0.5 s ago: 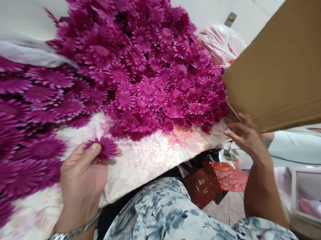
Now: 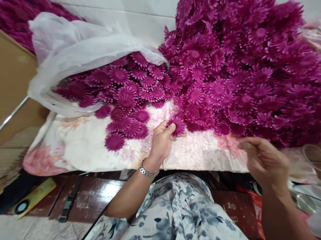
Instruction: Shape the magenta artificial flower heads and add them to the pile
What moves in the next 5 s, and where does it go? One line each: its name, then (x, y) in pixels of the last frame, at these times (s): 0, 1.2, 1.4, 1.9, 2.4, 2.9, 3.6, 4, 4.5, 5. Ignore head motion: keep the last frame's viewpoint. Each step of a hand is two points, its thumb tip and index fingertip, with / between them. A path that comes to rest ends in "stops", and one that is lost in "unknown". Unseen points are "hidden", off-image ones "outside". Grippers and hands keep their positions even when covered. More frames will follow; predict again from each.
magenta artificial flower head: (177, 126) (177, 126) (178, 126) (183, 131) (179, 131) stops
left hand: (179, 124)/(176, 125) (177, 125)/(175, 130) (177, 126)/(176, 129) (186, 130)/(184, 135) (180, 132)/(179, 138) (183, 132)/(182, 139) (181, 130)/(180, 137) (177, 131)/(175, 139) (180, 129)/(180, 135) (182, 134)/(180, 136)

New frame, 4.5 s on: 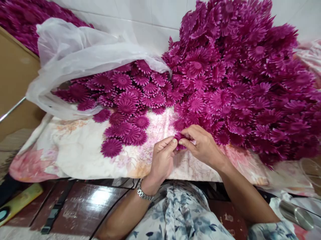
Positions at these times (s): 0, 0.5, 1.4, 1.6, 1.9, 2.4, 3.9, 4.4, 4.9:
magenta artificial flower head: (179, 141) (179, 142) (175, 154) (178, 149) (176, 144) (180, 145) (176, 150) (175, 151) (175, 153)
left hand: (182, 140)/(181, 145) (183, 144)/(181, 146) (177, 142)/(174, 153) (183, 148)/(180, 150) (184, 143)/(179, 144) (183, 147)/(181, 153) (182, 153)/(180, 156) (180, 150)/(179, 151) (178, 154)/(177, 157)
right hand: (183, 138)/(183, 136) (183, 141)/(179, 142) (178, 147)/(178, 149) (191, 131)/(189, 134) (228, 107)/(229, 98) (182, 143)/(180, 139) (184, 144)/(186, 150) (183, 146)/(186, 154) (182, 148)/(184, 155)

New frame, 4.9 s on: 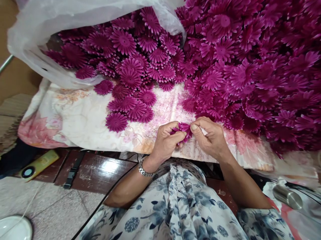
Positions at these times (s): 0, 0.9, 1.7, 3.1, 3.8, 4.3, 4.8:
magenta artificial flower head: (183, 131) (187, 128) (187, 126) (194, 128) (197, 127) (190, 127) (188, 128)
left hand: (186, 133)/(184, 136) (191, 129)/(187, 134) (194, 125)/(189, 132) (192, 126)/(187, 133) (191, 129)/(191, 133) (191, 128)/(186, 134) (190, 131)/(187, 130)
right hand: (192, 126)/(193, 134) (202, 120)/(200, 118) (190, 127)/(191, 119) (188, 132)/(189, 124) (199, 124)/(197, 115) (195, 127)/(193, 128) (193, 126)/(192, 130)

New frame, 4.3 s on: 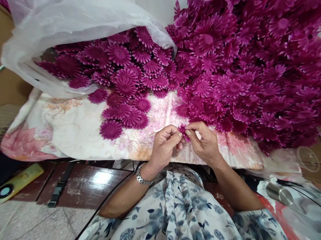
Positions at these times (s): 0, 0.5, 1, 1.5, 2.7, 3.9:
magenta artificial flower head: (184, 132) (181, 132) (180, 131) (176, 130) hidden hidden
magenta petal layer: hidden hidden hidden (196, 123) (247, 101) hidden
left hand: (184, 133)/(180, 139) (184, 136)/(182, 134) (182, 135)/(180, 138) (177, 134)/(174, 137) (141, 135)/(146, 134) (113, 131)/(106, 119)
right hand: (188, 131)/(187, 132) (187, 131)/(186, 135) (188, 128)/(186, 132) (203, 120)/(201, 118) (232, 96)/(235, 107) (144, 99)/(148, 109)

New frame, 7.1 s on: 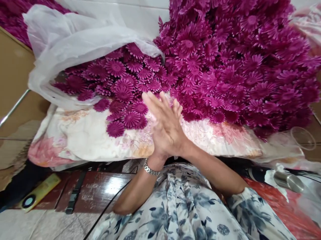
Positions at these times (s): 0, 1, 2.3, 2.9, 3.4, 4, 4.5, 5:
magenta artificial flower head: hidden (178, 129) (174, 135) (172, 134) (174, 134) (176, 137) (175, 130) (177, 129)
right hand: (155, 127)/(146, 96) (178, 136)/(177, 130) (177, 139)/(177, 122) (178, 135)/(176, 131) (178, 137)/(176, 131) (179, 136)/(176, 136) (194, 107)/(194, 99) (187, 108)/(186, 113)

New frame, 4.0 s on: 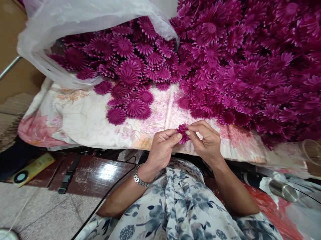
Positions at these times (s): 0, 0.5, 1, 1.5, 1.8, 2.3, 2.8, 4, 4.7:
magenta artificial flower head: (183, 133) (183, 126) (185, 124) (187, 118) (185, 120) (184, 123) (182, 118) (185, 121) (183, 121)
left hand: (186, 135)/(184, 137) (183, 125)/(181, 128) (183, 123)/(182, 126) (190, 115)/(187, 120) (191, 118)/(185, 125) (185, 122)/(183, 126) (182, 117)/(181, 120) (185, 121)/(182, 126) (186, 120)/(183, 126)
right hand: (187, 132)/(183, 132) (209, 102)/(211, 93) (200, 103)/(197, 109) (188, 116)/(188, 118) (191, 114)/(189, 120) (184, 120)/(185, 125) (198, 94)/(197, 94) (205, 95)/(202, 104) (187, 115)/(187, 121)

